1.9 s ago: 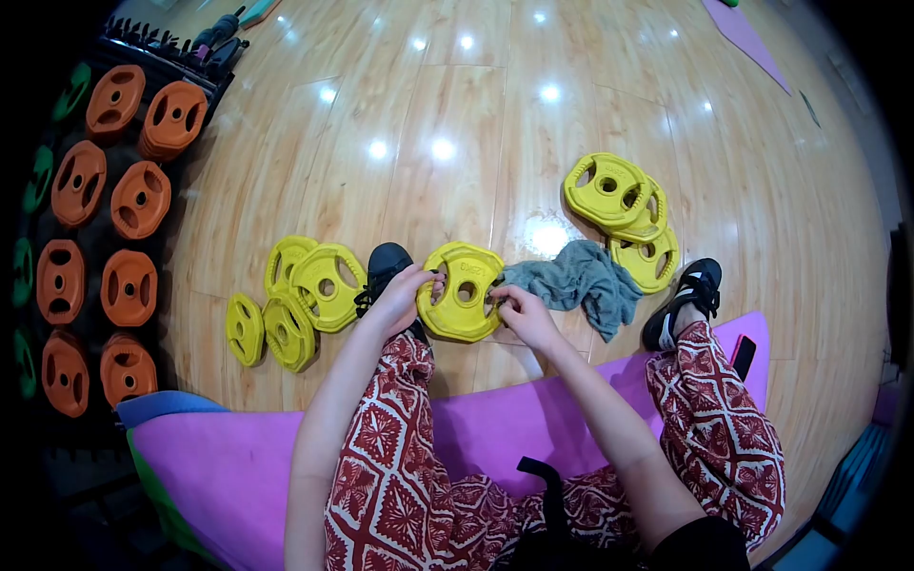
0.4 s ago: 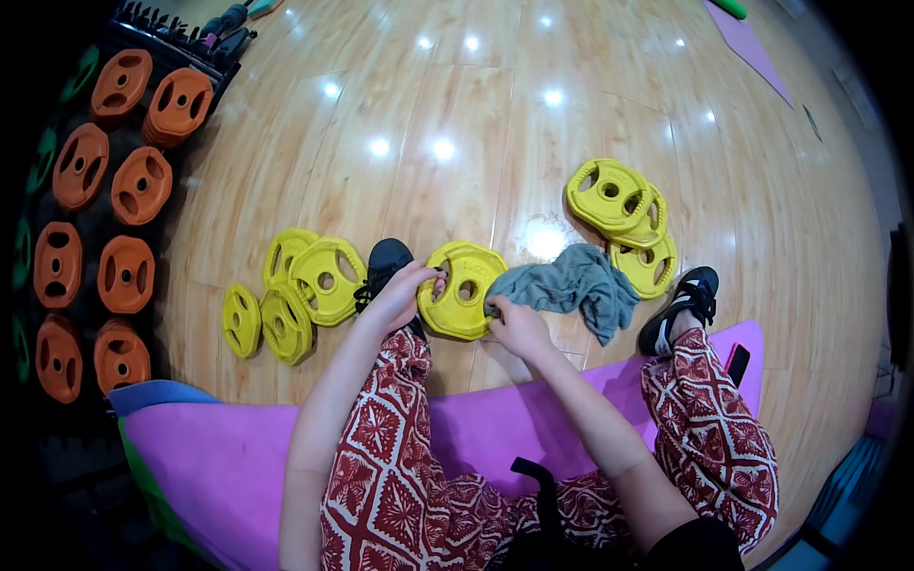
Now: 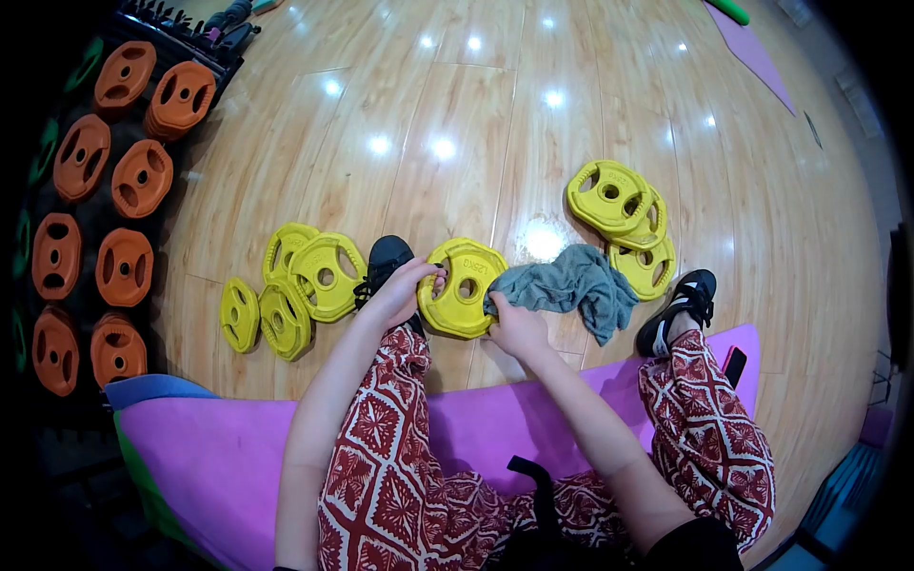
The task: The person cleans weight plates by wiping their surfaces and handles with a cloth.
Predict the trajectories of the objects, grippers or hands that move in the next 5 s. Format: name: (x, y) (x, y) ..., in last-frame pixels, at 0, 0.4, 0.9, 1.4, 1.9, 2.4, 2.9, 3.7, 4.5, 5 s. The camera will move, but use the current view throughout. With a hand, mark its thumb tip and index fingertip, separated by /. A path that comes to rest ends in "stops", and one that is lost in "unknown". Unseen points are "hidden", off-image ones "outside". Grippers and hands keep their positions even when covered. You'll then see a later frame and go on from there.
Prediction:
yellow weight plate: (466, 287) (466, 287) (466, 287) (467, 287) (466, 287) (469, 288) (490, 302) (494, 325) (465, 331) (477, 331)
left hand: (437, 269)/(445, 265) (437, 268)/(445, 266) (438, 268)/(446, 266) (438, 270)/(446, 266) (439, 269)/(448, 266) (444, 280)/(449, 268) (458, 304)/(471, 284) (477, 306)/(483, 270) (463, 297)/(441, 260) (489, 334)/(496, 289)
right hand: (497, 324)/(495, 298) (497, 326)/(493, 303) (496, 331)/(493, 310) (493, 330)/(490, 311) (522, 287)/(518, 279) (517, 318)/(519, 316) (546, 305)/(549, 299) (503, 307)/(508, 309) (524, 318)/(526, 302) (513, 297)/(525, 292)

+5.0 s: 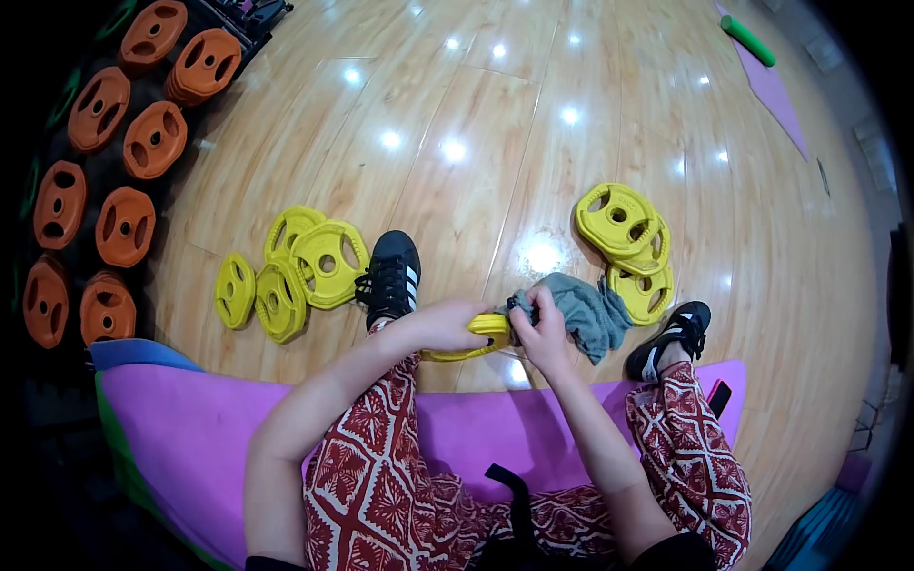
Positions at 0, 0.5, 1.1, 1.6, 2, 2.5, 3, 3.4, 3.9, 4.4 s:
yellow weight plate: (477, 335) (509, 271) (518, 303) (517, 294) (516, 287) (515, 278) (502, 306) (492, 291) stops
grey-green cloth: (580, 311) (577, 306) (602, 335) (577, 325) (568, 318) (590, 316) (566, 322) (563, 318) (559, 317) (567, 321)
left hand: (489, 340)/(499, 297) (506, 297)/(491, 278) (536, 320)/(526, 311) (526, 290)/(517, 285) (510, 287)/(513, 272) (493, 295)/(501, 271) (486, 311)/(496, 297) (479, 295)/(493, 285) (471, 293)/(482, 280) (484, 299)/(496, 285)
right hand: (516, 307)/(528, 303) (549, 284)/(563, 270) (567, 289)/(573, 272) (538, 278)/(533, 260) (522, 268)/(525, 257) (549, 267)/(546, 261) (523, 298)/(533, 294) (518, 296)/(528, 285) (521, 294)/(524, 293) (513, 291)/(523, 286)

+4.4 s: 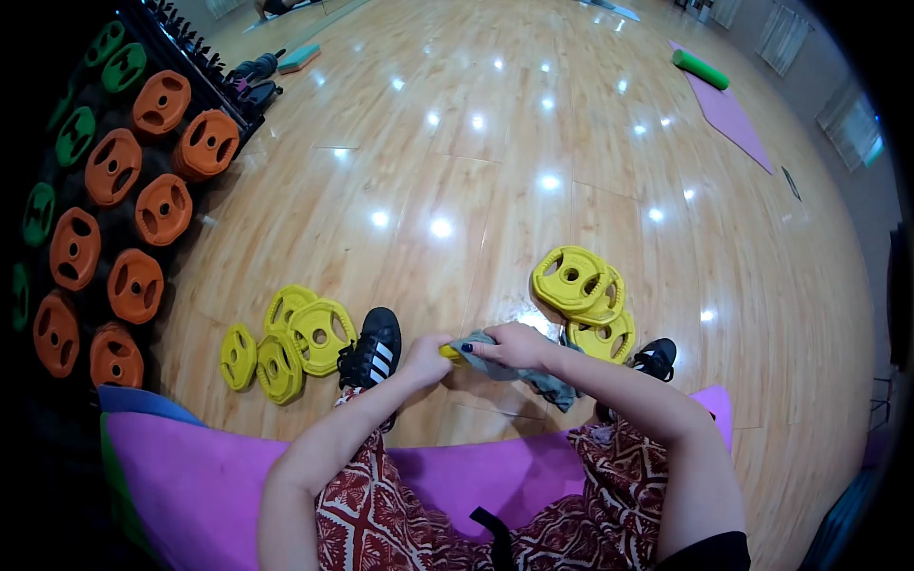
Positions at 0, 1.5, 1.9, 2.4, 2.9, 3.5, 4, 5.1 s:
yellow weight plate: (457, 354) (487, 350) (493, 350) (483, 351) (473, 352) (468, 349) stops
grey-green cloth: (521, 371) (545, 370) (550, 370) (523, 379) (537, 373) (516, 374) (528, 364) (528, 366)
left hand: (451, 361)/(461, 348) (481, 360)/(478, 342) (479, 357)/(481, 341) (470, 369)/(468, 358) (469, 360)/(469, 346) (463, 363)/(458, 350) (457, 355)/(456, 341) (465, 340)/(463, 326)
right hand: (470, 350)/(482, 347) (515, 350)/(516, 343) (533, 351)/(531, 351) (469, 366)/(503, 364) (502, 357)/(499, 355) (463, 350)/(493, 342) (486, 340)/(487, 332) (493, 334)/(493, 344)

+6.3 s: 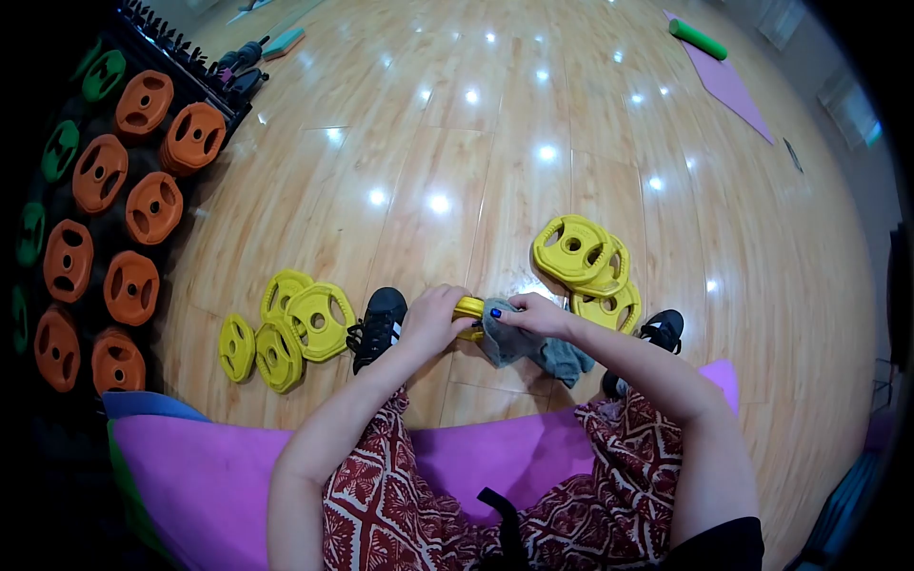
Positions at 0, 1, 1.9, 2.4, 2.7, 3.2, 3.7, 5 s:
yellow weight plate: (471, 315) (470, 318) (470, 317) (475, 317) (476, 314) (479, 323) (460, 315) (451, 317)
left hand: (471, 319)/(465, 298) (471, 331)/(462, 315) (471, 323)/(471, 299) (471, 318)/(475, 300) (460, 310)/(460, 294) (480, 324)/(478, 308) (445, 301)/(443, 294) (436, 342)/(434, 330)
right hand: (496, 317)/(502, 321) (497, 327)/(510, 317) (491, 322)/(510, 334) (494, 315)/(505, 323) (514, 304)/(512, 313) (507, 331)/(501, 333) (490, 315)/(485, 318) (447, 320)/(461, 303)

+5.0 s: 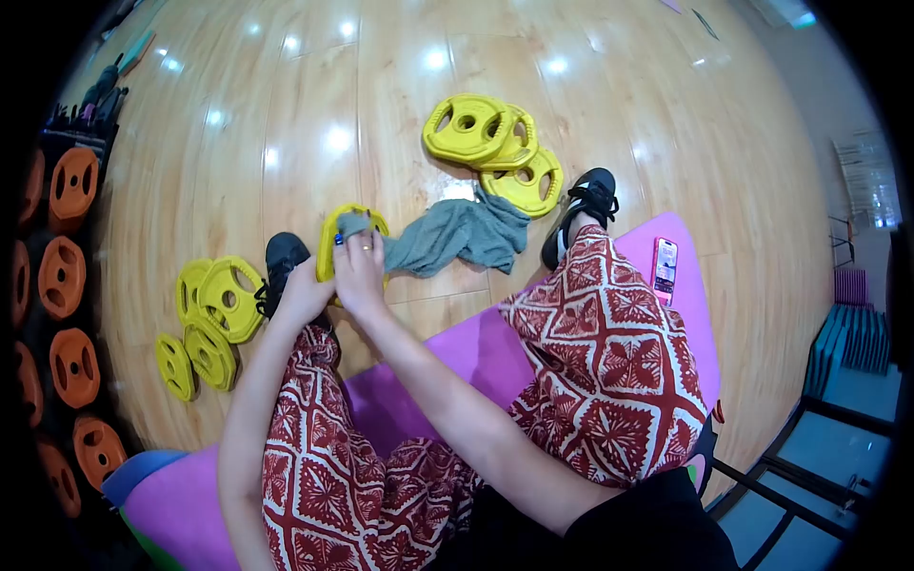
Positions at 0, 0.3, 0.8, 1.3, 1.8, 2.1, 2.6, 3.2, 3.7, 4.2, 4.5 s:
yellow weight plate: (347, 240) (335, 262) (339, 257) (335, 255) (342, 262) stops
grey-green cloth: (454, 236) (432, 241) (413, 246) (417, 242) (436, 239) (453, 246) (432, 249) (437, 245) (443, 236) (436, 240) (447, 238)
left hand: (339, 273)/(334, 261) (330, 284)/(331, 282) (327, 284)/(333, 273) stops
right hand: (342, 245)/(354, 221) (337, 262)/(341, 235) (341, 287)/(334, 271) (337, 300)/(335, 259) (383, 291)/(386, 257) (399, 323)/(394, 300) (366, 306)/(355, 290) (384, 298)/(378, 290) (364, 225)/(362, 211) (360, 231)/(358, 218) (353, 224)/(353, 212)

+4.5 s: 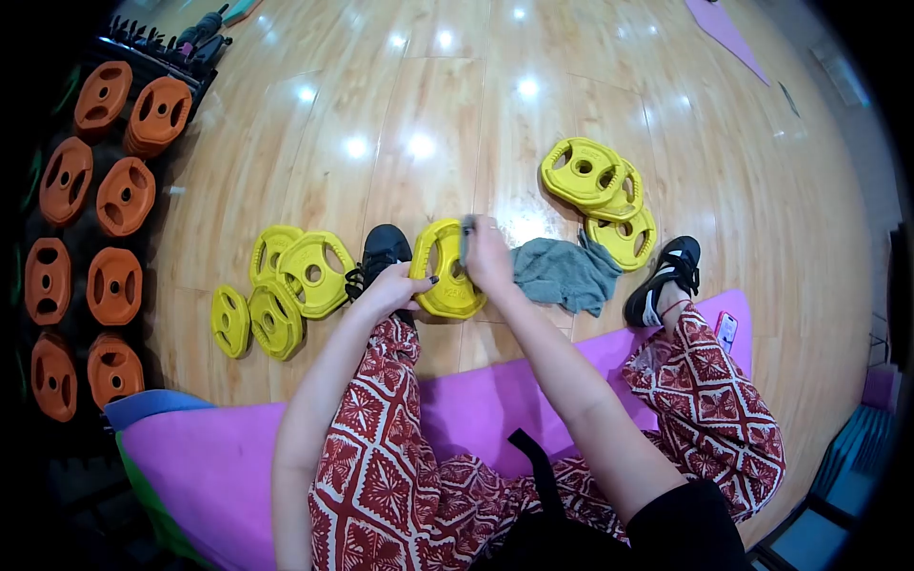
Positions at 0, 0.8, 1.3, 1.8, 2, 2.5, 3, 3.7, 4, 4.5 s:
yellow weight plate: (450, 268) (454, 269) (454, 268) (456, 269) (461, 272) (490, 237) (574, 147) (567, 151) stops
grey-green cloth: (561, 273) (562, 285) (563, 288) (544, 294) stops
left hand: (434, 279)/(436, 277) (434, 278)/(434, 277) (434, 280)/(435, 277) (434, 282)/(436, 276) (437, 288)/(436, 280) (419, 262)/(423, 242) (414, 262)/(428, 250) (415, 258)/(428, 250) (415, 258)/(427, 251) (307, 298)/(316, 287)
right hand: (468, 236)/(469, 224) (495, 266)/(499, 258) (509, 298)/(511, 277) (459, 242)/(461, 222) (466, 246)/(467, 242) (500, 208)/(517, 214) (591, 145)/(594, 150) (599, 155)/(593, 154) (508, 189)/(499, 179) (313, 291)/(302, 272)

